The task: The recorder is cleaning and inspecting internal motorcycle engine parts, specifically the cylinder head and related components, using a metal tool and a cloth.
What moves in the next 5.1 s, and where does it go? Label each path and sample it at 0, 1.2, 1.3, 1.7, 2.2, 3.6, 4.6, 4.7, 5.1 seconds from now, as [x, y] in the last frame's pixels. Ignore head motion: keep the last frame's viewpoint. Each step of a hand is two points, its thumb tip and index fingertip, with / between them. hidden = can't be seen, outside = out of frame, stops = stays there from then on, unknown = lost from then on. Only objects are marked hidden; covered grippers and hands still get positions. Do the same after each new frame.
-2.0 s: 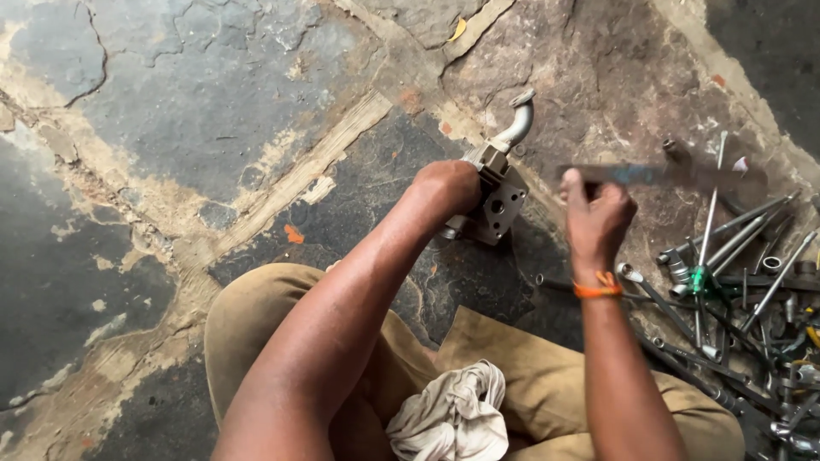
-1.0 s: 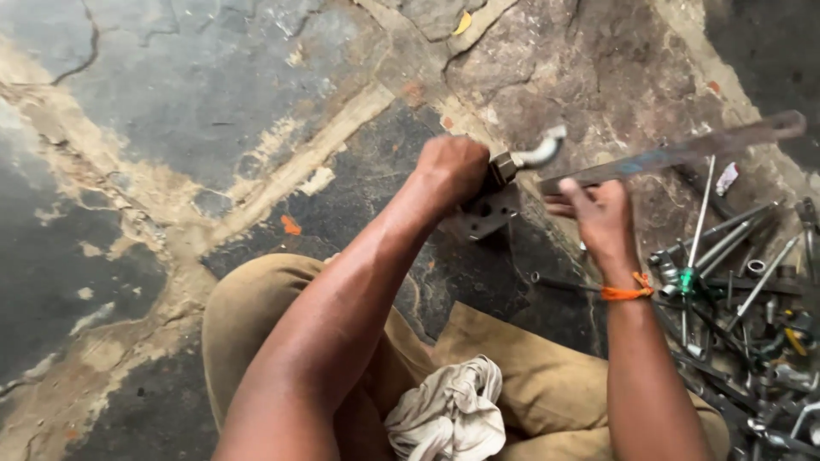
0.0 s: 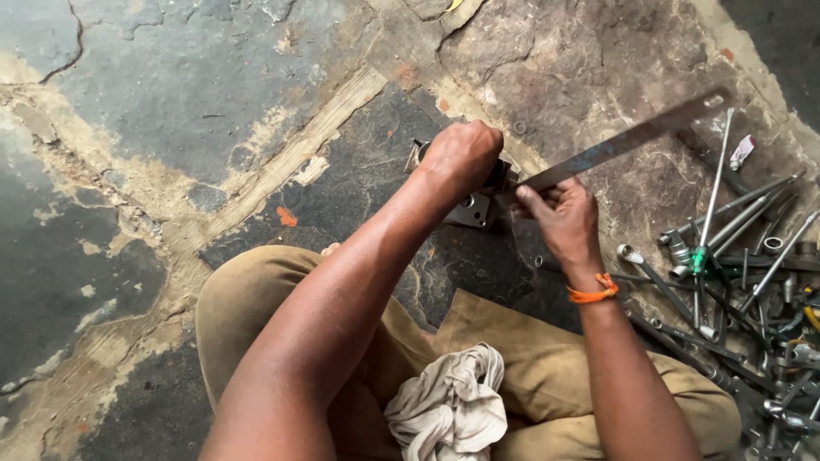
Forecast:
metal cylinder head with curved intake pipe: [479, 195] [484, 192] [482, 190] [475, 192] [479, 181] [511, 161] [520, 177] [515, 174] [494, 177]
flat steel hacksaw blade scraper: [619, 143] [565, 169] [596, 153] [665, 153] [646, 158] [723, 180] [637, 215] [649, 213] [652, 219]
left hand: [483, 152]/[480, 153] [478, 162]/[480, 155] [480, 161]/[482, 156] [470, 166]/[469, 155] [431, 143]/[406, 141] [488, 97]/[484, 121] [493, 158]/[506, 119] [493, 149]/[503, 116] [462, 104]/[465, 122]
right hand: [519, 196]/[522, 196] [505, 217]/[505, 214] [508, 212]/[508, 209] [565, 206]/[564, 201] [576, 180]/[578, 176] [664, 192]/[653, 194] [626, 213]/[608, 206] [629, 214]/[616, 209] [617, 219]/[602, 213]

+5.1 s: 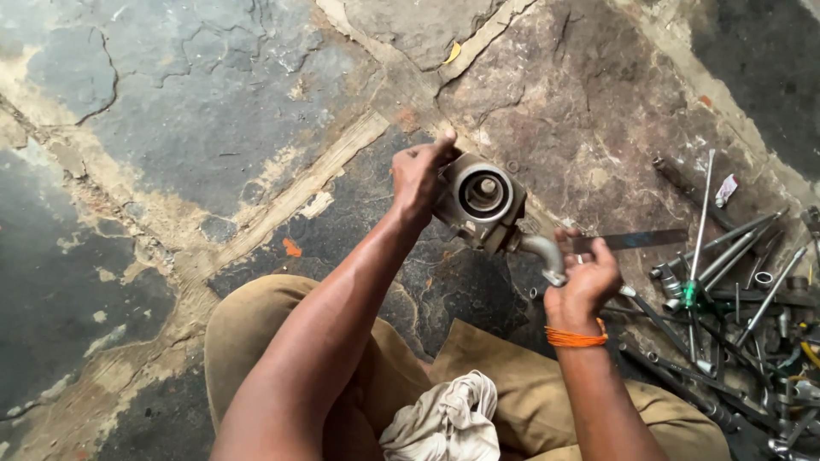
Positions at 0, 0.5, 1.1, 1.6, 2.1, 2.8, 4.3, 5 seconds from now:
metal cylinder head with curved intake pipe: [482, 202] [553, 194] [561, 252] [570, 283] [553, 245] [548, 245] [548, 252] [538, 245]
flat steel hacksaw blade scraper: [630, 239] [665, 194] [666, 233] [654, 234] [654, 223] [655, 208] [729, 200] [677, 175]
left hand: [449, 136]/[452, 153] [483, 117]/[480, 125] [502, 159]/[541, 182] [526, 187]/[545, 204] [481, 166]/[517, 185] [512, 189]/[508, 209] [518, 184]/[528, 210] [540, 213]/[538, 230]
right hand: [598, 240]/[584, 234] [642, 213]/[622, 211] [645, 233]/[637, 227] [630, 239]/[614, 229] [612, 228]/[580, 214] [644, 213]/[636, 216] [734, 238]/[706, 253] [685, 207]/[666, 212]

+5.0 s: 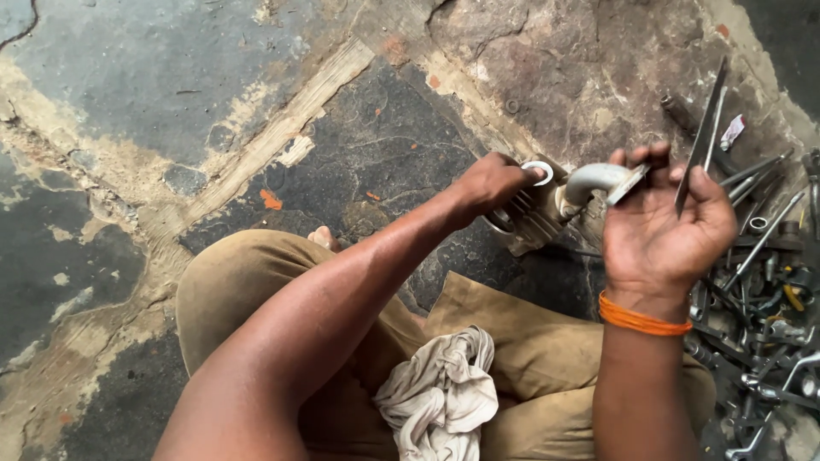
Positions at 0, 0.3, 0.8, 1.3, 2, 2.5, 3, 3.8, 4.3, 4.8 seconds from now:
metal cylinder head with curved intake pipe: [536, 209] [544, 198] [512, 196] [513, 202] [452, 143] [450, 138] [461, 163] [444, 185] [457, 179] [473, 183]
flat steel hacksaw blade scraper: [701, 136] [701, 129] [725, 149] [727, 148] [659, 168] [627, 166] [591, 257] [498, 231] [462, 213] [471, 197]
left hand: [539, 174]/[533, 192] [548, 203]/[550, 144] [533, 153]/[536, 120] [536, 150]/[544, 132] [443, 47]/[421, 48] [441, 65]/[428, 70] [432, 78]/[416, 89] [441, 98]/[420, 118] [470, 116]/[462, 140] [477, 121]/[460, 134]
right hand: [704, 173]/[682, 178] [698, 164]/[675, 163] [677, 166]/[672, 167] [654, 168]/[661, 162] [572, 179]/[575, 172] [535, 177]/[555, 162] [552, 204]/[553, 177] [496, 245]/[508, 210] [463, 238]/[471, 211] [474, 229]/[480, 206]

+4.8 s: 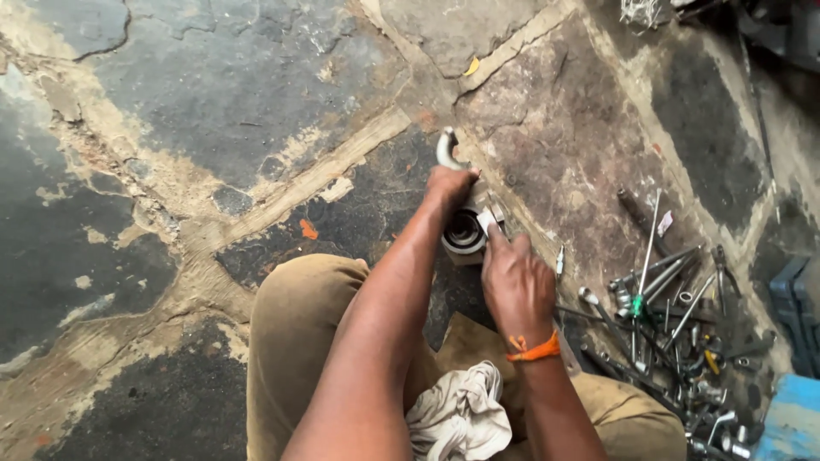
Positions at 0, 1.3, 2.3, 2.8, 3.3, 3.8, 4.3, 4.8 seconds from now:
metal cylinder head with curved intake pipe: [469, 223] [512, 214] [518, 205] [519, 201] [520, 202] [523, 209] stops
flat steel hacksaw blade scraper: [489, 224] [611, 209] [612, 218] [602, 219] [621, 218] [636, 246] [627, 229] [653, 247]
left hand: [478, 171]/[458, 182] [491, 238]/[505, 159] [509, 244]/[495, 183] [514, 238]/[499, 181] [516, 235]/[501, 180] [511, 244]/[500, 183] [513, 235]/[501, 181] [512, 244]/[501, 181]
right hand: [492, 251]/[496, 233] [548, 214]/[567, 210] [544, 202]/[541, 213] [541, 202]/[537, 209] [542, 202]/[539, 213] [574, 213]/[568, 218] [552, 203]/[547, 210] [579, 211]/[573, 216]

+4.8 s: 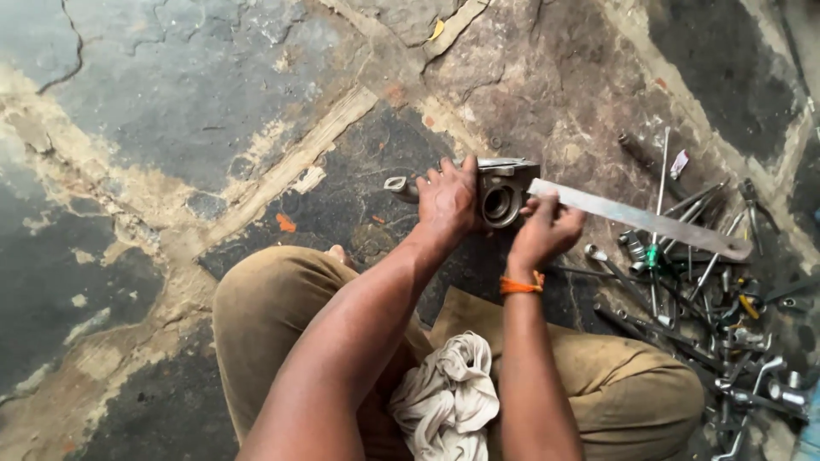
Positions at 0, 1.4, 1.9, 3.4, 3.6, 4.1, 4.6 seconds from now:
flat steel hacksaw blade scraper: [638, 219] [614, 189] [636, 217] [518, 202] [602, 253] [500, 208] [492, 199]
left hand: [487, 232]/[468, 167] [492, 218]/[469, 166] [491, 226]/[470, 162] [494, 212]/[466, 150] [494, 231]/[463, 143] [487, 219]/[464, 158] [484, 214]/[466, 159]
right hand: [554, 189]/[550, 194] [521, 191]/[521, 191] [551, 187]/[543, 187] [591, 174]/[582, 153] [618, 181]/[618, 174] [486, 214]/[498, 191] [486, 209]/[489, 189]

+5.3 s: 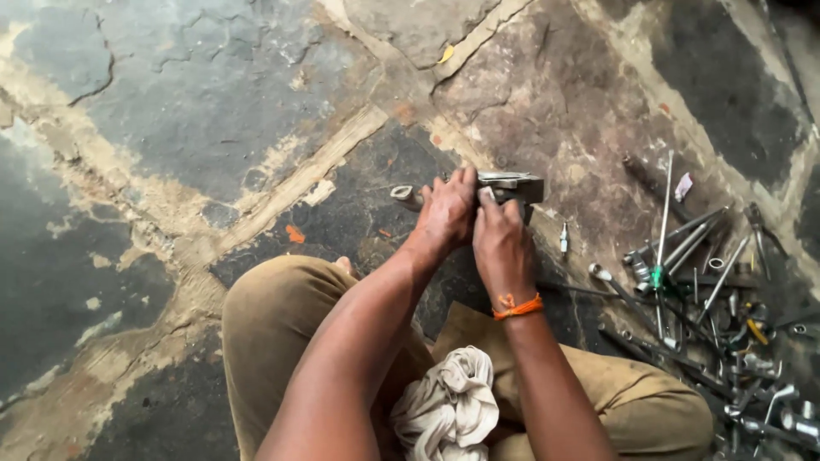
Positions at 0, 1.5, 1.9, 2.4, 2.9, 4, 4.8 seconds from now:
metal cylinder head with curved intake pipe: [500, 193] [496, 203] [494, 206] [493, 206] [482, 200] [507, 247] [479, 179]
flat steel hacksaw blade scraper: [488, 199] [474, 239] [594, 226] [558, 255] [548, 249] [576, 325] [563, 233]
left hand: [479, 208]/[472, 182] [454, 190]/[451, 184] [474, 191]/[469, 168] [505, 175]/[503, 144] [507, 152]/[505, 130] [543, 224]/[535, 200] [523, 155]/[502, 148]
right hand: [482, 214]/[483, 196] [470, 255]/[474, 233] [583, 225]/[579, 190] [582, 220]/[543, 226] [564, 227]/[584, 202] [540, 273]/[553, 260] [522, 174]/[526, 168]

